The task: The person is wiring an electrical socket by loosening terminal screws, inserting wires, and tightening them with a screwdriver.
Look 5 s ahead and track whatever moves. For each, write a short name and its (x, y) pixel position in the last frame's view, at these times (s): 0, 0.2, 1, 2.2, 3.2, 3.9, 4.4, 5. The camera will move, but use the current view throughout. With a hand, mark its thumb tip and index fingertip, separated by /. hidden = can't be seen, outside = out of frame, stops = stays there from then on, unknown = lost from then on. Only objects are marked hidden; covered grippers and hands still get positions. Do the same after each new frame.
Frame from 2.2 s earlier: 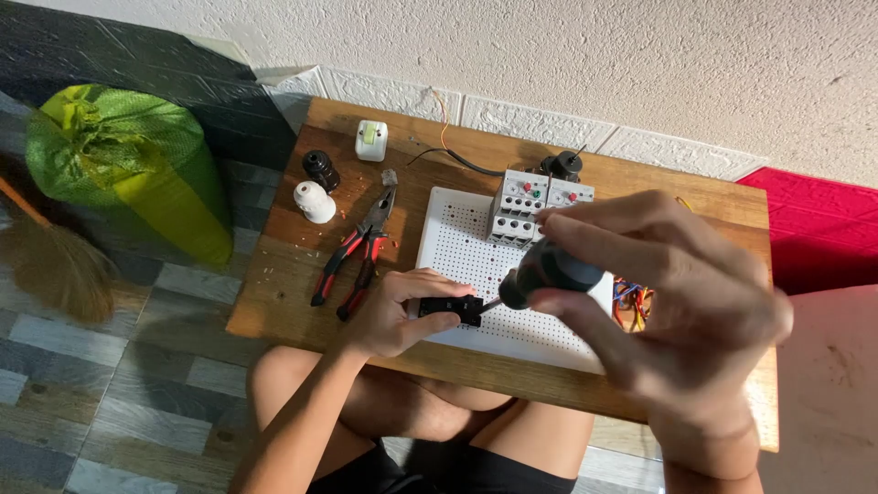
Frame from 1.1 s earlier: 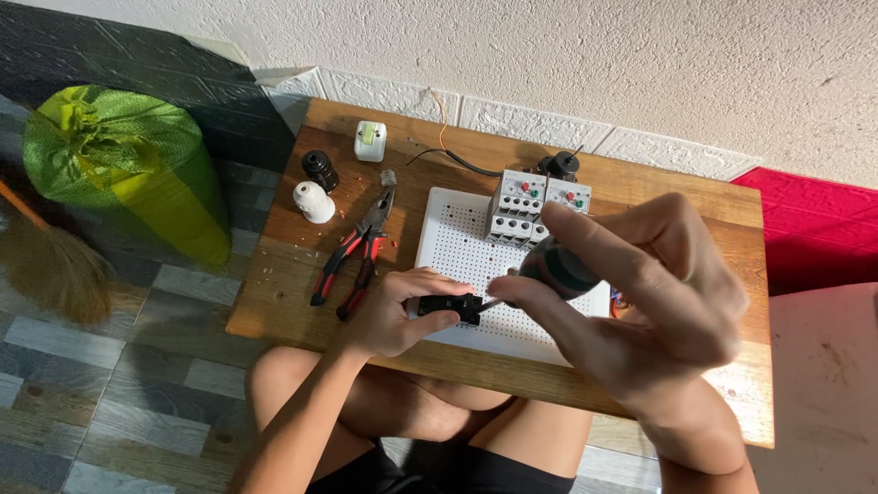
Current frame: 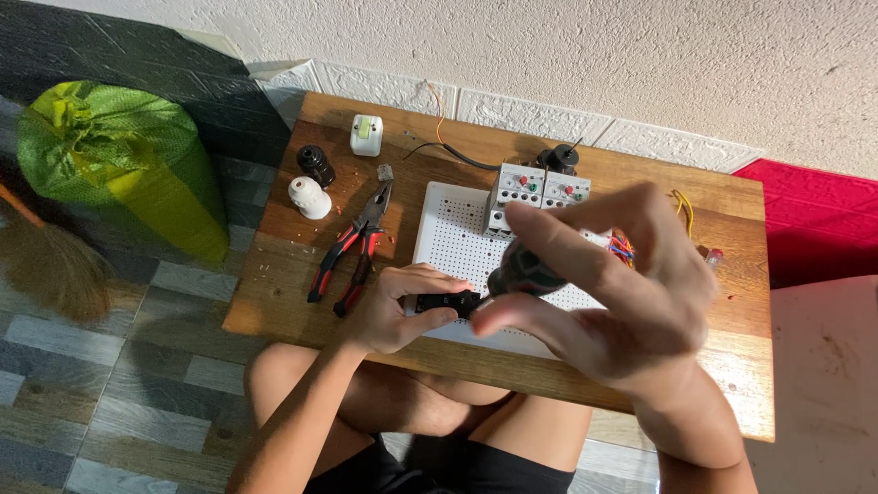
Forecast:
green-handled screwdriver: (519, 273) (514, 282) (525, 281) (529, 288) (541, 274) (533, 269) (537, 266) (524, 289)
right hand: (473, 315)/(527, 218) (559, 293)/(509, 251) (443, 308)/(539, 229) (552, 308)/(510, 242) (575, 306)/(533, 229) (473, 296)/(539, 206) (530, 283)/(539, 196) (536, 311)/(504, 243)

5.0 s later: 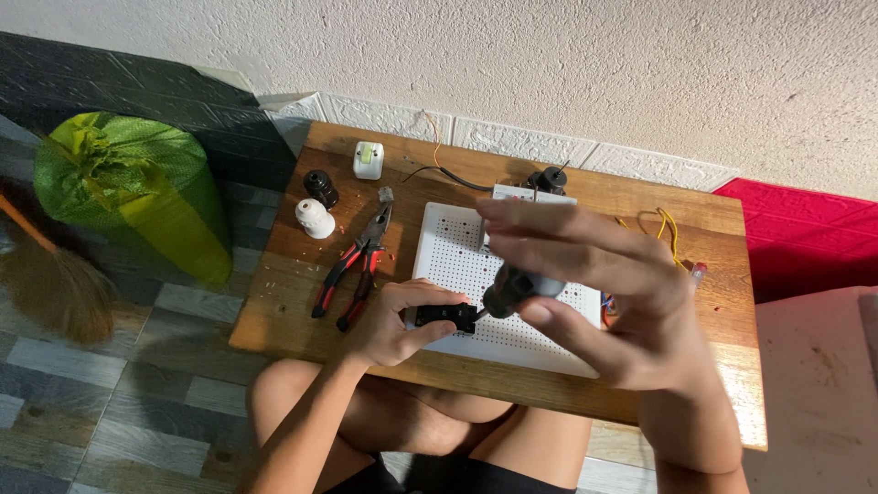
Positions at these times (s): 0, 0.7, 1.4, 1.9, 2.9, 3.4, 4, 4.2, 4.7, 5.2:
green-handled screwdriver: (512, 287) (530, 282) (522, 293) (526, 273) (521, 269) (515, 272) (508, 302) (500, 285) (499, 273) (504, 263)
right hand: (523, 305)/(493, 247) (479, 278)/(538, 229) (562, 320)/(533, 277) (467, 251)/(538, 211) (513, 304)/(527, 225) (506, 308)/(516, 211) (525, 341)/(495, 290) (487, 321)/(484, 255) (456, 289)/(506, 225) (506, 293)/(495, 221)

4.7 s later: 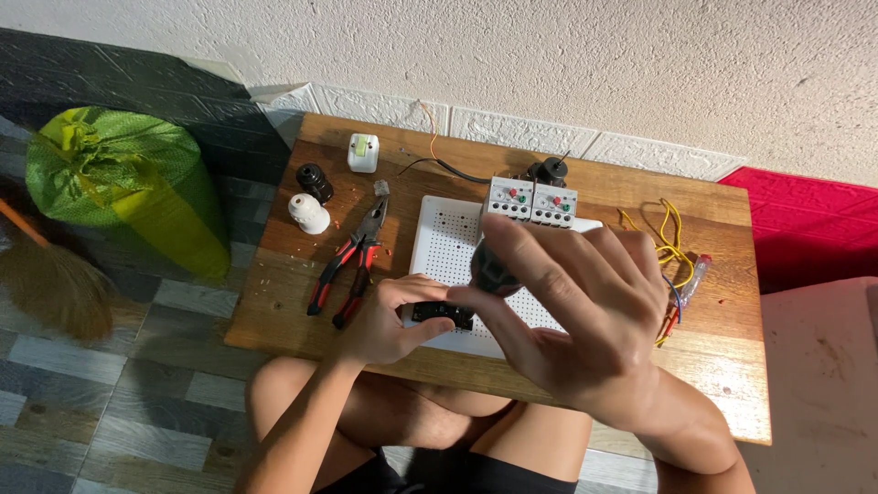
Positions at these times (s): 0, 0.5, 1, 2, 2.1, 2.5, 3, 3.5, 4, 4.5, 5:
green-handled screwdriver: (492, 270) (497, 260) (490, 270) (488, 280) (489, 278) (488, 274) (487, 273) (483, 273) (484, 265) (481, 253) (476, 272)
right hand: (448, 286)/(498, 220) (500, 292)/(487, 216) (480, 301)/(477, 231) (481, 322)/(472, 251) (482, 317)/(473, 247) (482, 314)/(475, 245) (490, 313)/(477, 247) (464, 289)/(482, 237) (469, 278)/(498, 227) (463, 269)/(492, 211) (458, 310)/(468, 251)

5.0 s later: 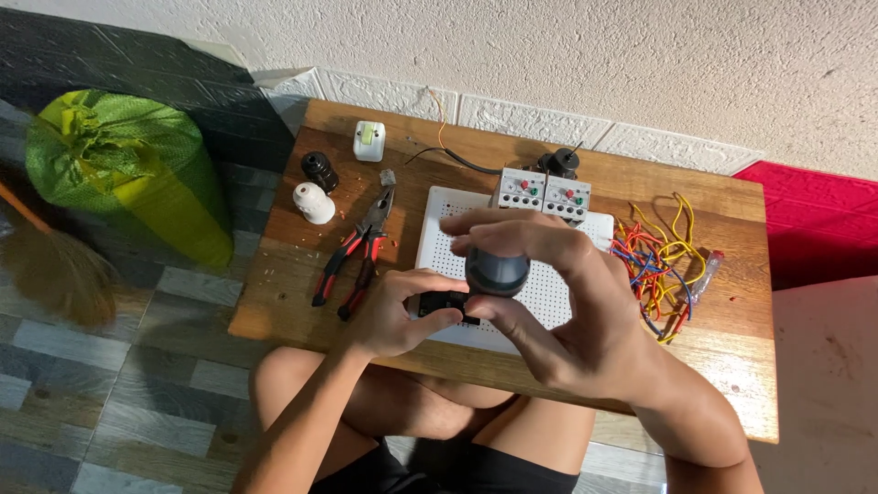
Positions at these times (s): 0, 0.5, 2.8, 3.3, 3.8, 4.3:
green-handled screwdriver: (495, 270) (503, 267) hidden hidden outside outside
black rectangular socket block: (446, 303) (448, 308) (445, 300) (436, 285) stops
left hand: (461, 313)/(468, 291) (467, 329)/(471, 290) (465, 329)/(460, 268) (426, 264)/(430, 233) (391, 177)/(373, 175) (382, 145)/(360, 135)
right hand: (475, 309)/(487, 248) (466, 290)/(498, 237) unknown

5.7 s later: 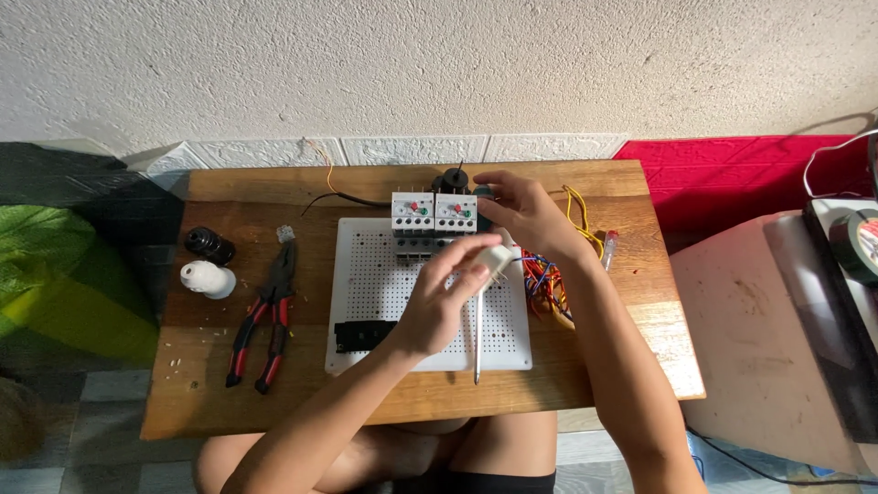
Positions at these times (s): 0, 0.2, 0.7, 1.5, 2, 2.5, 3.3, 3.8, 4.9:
green-handled screwdriver: (483, 233) (474, 223) (465, 221) stops
white square switch: (491, 261) (468, 247) (462, 250) (452, 258) (456, 263) (454, 264) (434, 254) (399, 253) (382, 233)
short red wire: hidden hidden hidden (522, 218) (498, 246) (472, 228) (465, 233) (434, 268) (423, 253)
left hand: (484, 272)/(502, 245) (464, 251)/(477, 226) (457, 259)/(467, 229) (441, 268)/(458, 224) (442, 271)/(473, 228) (441, 275)/(473, 229) (427, 261)/(456, 221) (398, 265)/(430, 230) (393, 248)/(405, 205)
right hand: (477, 202)/(473, 176) (483, 200)/(471, 169) (535, 224)/(535, 199) (539, 176)/(543, 146) (495, 204)/(498, 174) (477, 217)/(479, 191) (475, 217)/(474, 191) (448, 235)/(423, 229) (455, 243)/(449, 233)

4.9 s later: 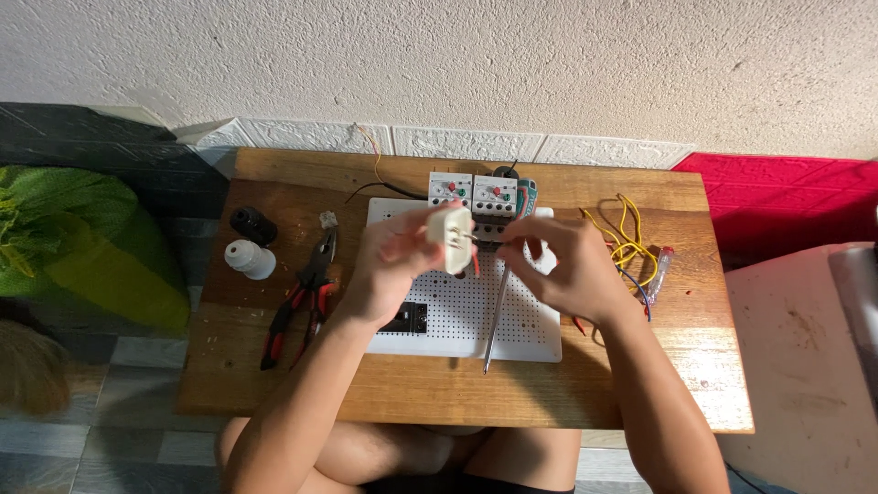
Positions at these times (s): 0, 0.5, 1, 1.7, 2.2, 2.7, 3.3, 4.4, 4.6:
green-handled screwdriver: (521, 220) (523, 237) (593, 227) (658, 232) (657, 228) (652, 226) (651, 207) (617, 148) (621, 132)
white square switch: (453, 239) (434, 232) (438, 236) (445, 235) (445, 233) (445, 232) (444, 221) (422, 215) (423, 215)
short red wire: (475, 258) (459, 253) (461, 254) (465, 249) (466, 249) (464, 249) hidden (454, 215) (454, 215)
left hand: (445, 250)/(458, 206) (425, 237)/(444, 197) (432, 242)/(445, 199) (442, 244)/(446, 202) (441, 245)/(445, 197) (441, 244)/(445, 196) (441, 240)/(436, 190) (415, 232)/(411, 182) (418, 234)/(411, 184)
right hand: (505, 250)/(500, 238) (508, 266)/(528, 181) (588, 234)/(616, 133) (697, 245)/(817, 257) (698, 237)/(828, 246) (689, 229)/(836, 235) (689, 212)/(838, 223) (809, 112)/(793, 78) (802, 108)/(812, 16)

